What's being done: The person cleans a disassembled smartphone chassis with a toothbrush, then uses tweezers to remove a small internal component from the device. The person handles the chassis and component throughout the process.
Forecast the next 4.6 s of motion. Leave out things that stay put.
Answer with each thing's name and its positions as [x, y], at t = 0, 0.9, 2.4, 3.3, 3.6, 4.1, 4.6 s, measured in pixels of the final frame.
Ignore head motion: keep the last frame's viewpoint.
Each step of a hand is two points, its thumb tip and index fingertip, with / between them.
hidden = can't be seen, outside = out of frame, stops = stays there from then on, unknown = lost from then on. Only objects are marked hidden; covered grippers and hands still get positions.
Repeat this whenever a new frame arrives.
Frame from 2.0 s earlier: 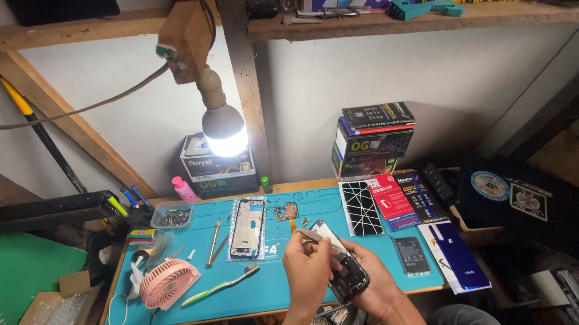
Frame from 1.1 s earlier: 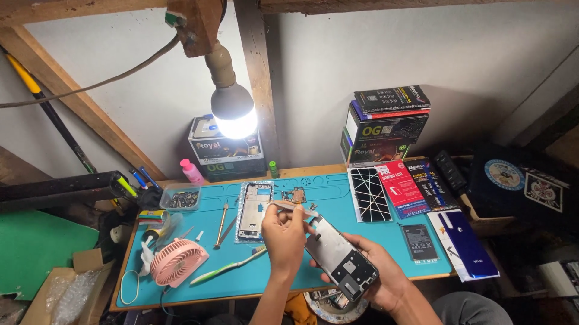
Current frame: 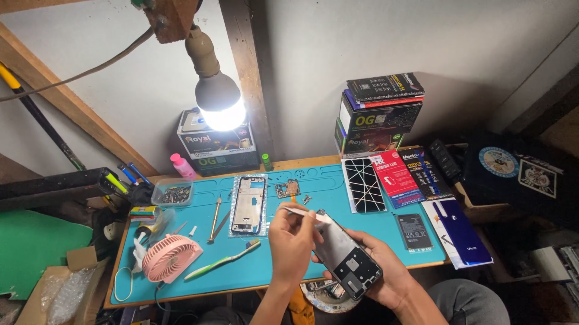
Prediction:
smartphone chassis: [348, 256] [344, 248] [333, 245] [343, 240] stops
metal tweezers: [307, 214] [306, 227] [296, 221] [323, 220] [316, 214] [320, 218] [321, 219]
left hand: [312, 212]/[310, 218] [308, 223]/[305, 228] [301, 218]/[300, 222] [328, 218]/[329, 222] [321, 213]/[326, 218] [320, 214]/[322, 219] [324, 217]/[326, 223]
right hand: [343, 229]/[319, 232] [347, 222]/[325, 224] [352, 224]/[321, 221] [367, 218]/[336, 204] [364, 217]/[334, 204] stops

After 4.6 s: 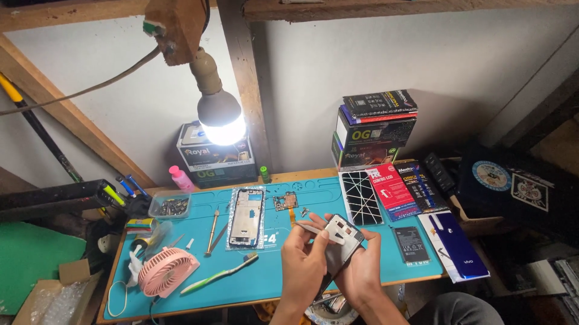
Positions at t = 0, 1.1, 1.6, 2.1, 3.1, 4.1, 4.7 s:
metal tweezers: [319, 232] [320, 237] [324, 236] [319, 232] [312, 228] [314, 220] [324, 225]
left hand: [322, 229]/[324, 236] [322, 231]/[323, 236] [324, 231]/[326, 234] [323, 231]/[326, 231] [323, 231]/[325, 233] [321, 221]/[323, 224] [328, 224]/[330, 228]

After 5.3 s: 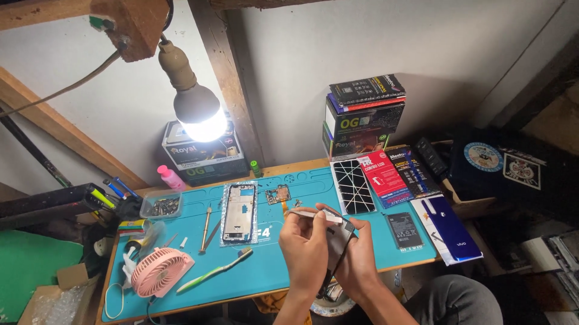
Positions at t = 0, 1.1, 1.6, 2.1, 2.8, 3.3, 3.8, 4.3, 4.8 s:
smartphone chassis: [336, 248] [341, 251] [330, 251] [332, 253] [329, 262] [331, 261] [341, 249] [340, 264] [340, 264]
metal tweezers: [316, 215] [321, 217] [301, 221] [307, 224] [312, 216] [315, 223] [281, 244] [280, 243] [280, 247]
left hand: [318, 211]/[321, 216] [323, 213]/[325, 217] [306, 220]/[309, 223] [307, 218]/[311, 220] [317, 214]/[320, 217] [325, 226]/[326, 228] [288, 243]/[293, 245] [284, 254]/[278, 240] [291, 254]/[283, 241]
right hand: [348, 219]/[319, 206] [350, 220]/[317, 209] [348, 214]/[315, 206] [348, 214]/[316, 205] [346, 212]/[340, 223] [343, 206]/[324, 230] [353, 204]/[352, 210] [323, 208]/[326, 204] [316, 202]/[316, 200]

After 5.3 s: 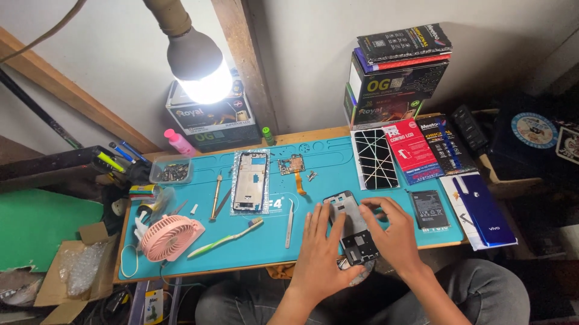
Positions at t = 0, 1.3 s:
smartphone chassis: [351, 227] [344, 203]
right hand: [363, 208]/[358, 205] [358, 201]/[330, 190]

